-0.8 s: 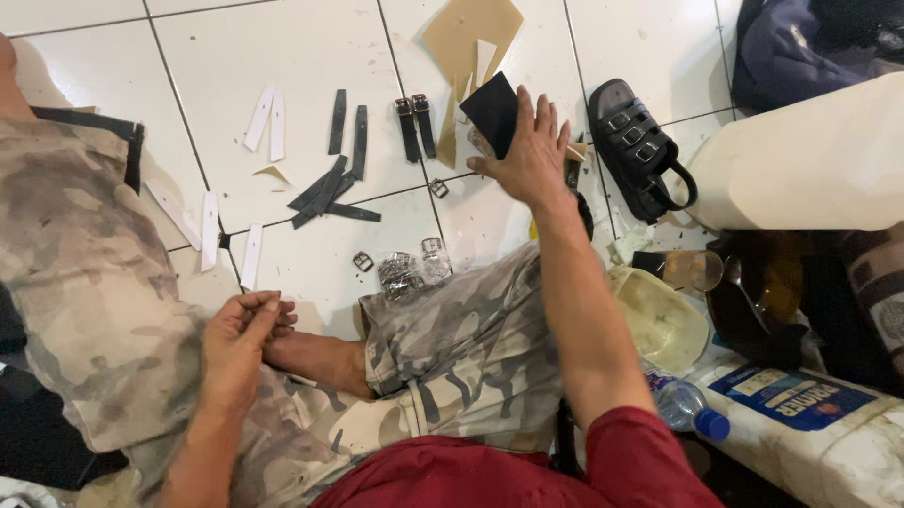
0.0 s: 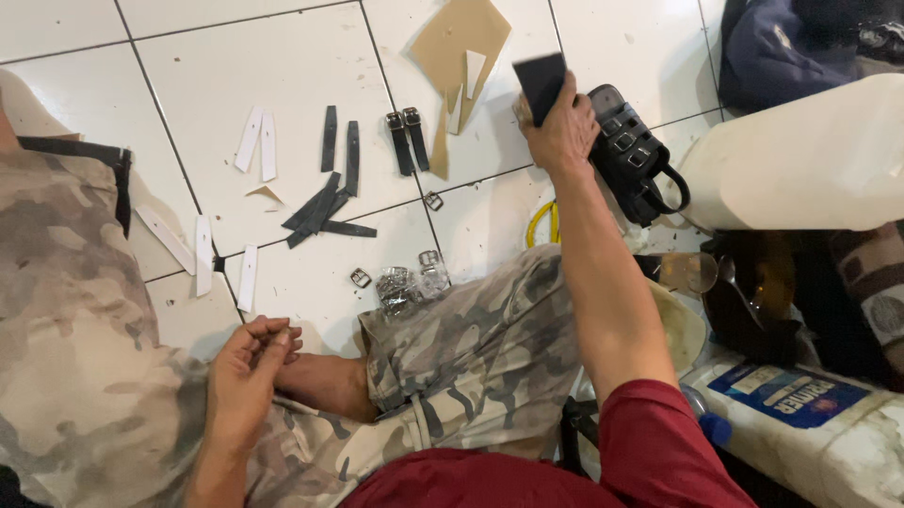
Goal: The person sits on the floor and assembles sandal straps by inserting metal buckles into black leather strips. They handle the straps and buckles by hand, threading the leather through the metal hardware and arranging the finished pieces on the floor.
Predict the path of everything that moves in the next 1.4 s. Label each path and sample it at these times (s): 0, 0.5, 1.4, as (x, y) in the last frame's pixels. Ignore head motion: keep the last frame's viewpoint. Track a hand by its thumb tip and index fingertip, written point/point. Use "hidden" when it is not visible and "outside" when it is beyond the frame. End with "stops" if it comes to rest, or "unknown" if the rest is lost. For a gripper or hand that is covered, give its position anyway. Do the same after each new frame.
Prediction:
black rectangular leather piece: (540, 85) (554, 111) (554, 111)
large tan sheet: (459, 49) (453, 32) (469, 41)
left hand: (284, 338)/(286, 325) (307, 331)/(310, 323) (324, 348)/(322, 335)
right hand: (523, 125)/(572, 74) (442, 89)/(464, 73) (478, 128)/(480, 111)

